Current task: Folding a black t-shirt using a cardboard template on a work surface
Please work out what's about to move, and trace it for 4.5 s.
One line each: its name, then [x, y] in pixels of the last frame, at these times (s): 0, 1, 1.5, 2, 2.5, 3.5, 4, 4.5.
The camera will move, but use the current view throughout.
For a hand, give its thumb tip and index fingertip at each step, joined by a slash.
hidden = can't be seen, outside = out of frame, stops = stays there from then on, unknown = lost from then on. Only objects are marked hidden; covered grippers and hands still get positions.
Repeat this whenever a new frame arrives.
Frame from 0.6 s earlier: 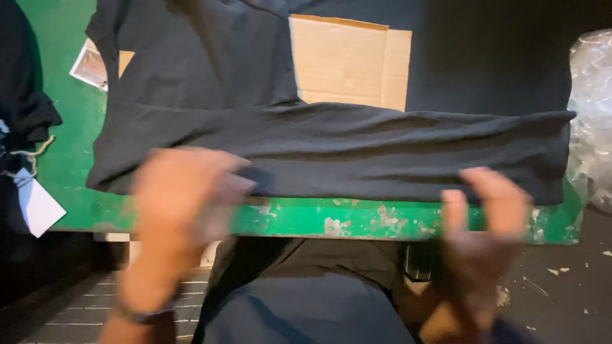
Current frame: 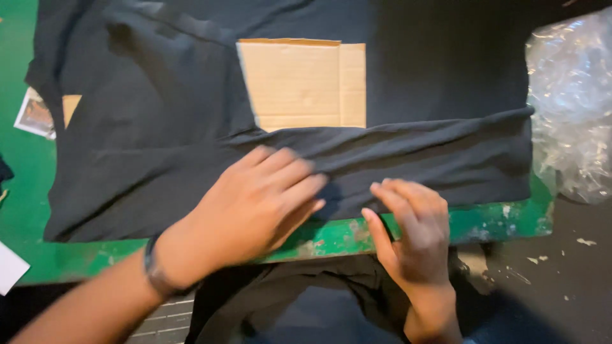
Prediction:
black t-shirt: [379, 76] [358, 81] [359, 82] [365, 69] [369, 80] [374, 79] [359, 75] [366, 78]
left hand: [324, 203]/[312, 194] [442, 129]/[441, 122] [448, 120]/[445, 114] [433, 128]/[436, 112] [356, 140]/[347, 123] [423, 155]/[427, 154] [435, 118]/[427, 107] [435, 172]/[460, 149]
right hand: [367, 209]/[375, 189] [515, 193]/[523, 198] [512, 186]/[522, 193] [533, 154]/[544, 153] [512, 130]/[520, 134] [521, 191]/[543, 187] [495, 208]/[507, 182] [426, 224]/[443, 185]

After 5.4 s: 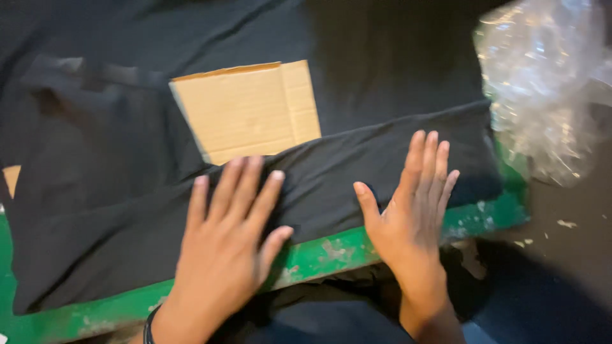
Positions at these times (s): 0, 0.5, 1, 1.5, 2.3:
left hand: [289, 232]/[280, 174] [274, 222]/[263, 175] [308, 241]/[314, 190] [325, 231]/[325, 228] [335, 240]/[343, 217]
right hand: [357, 184]/[420, 138] [378, 198]/[397, 168] [342, 229]/[342, 224] [361, 224]/[359, 222] [414, 212]/[418, 212]

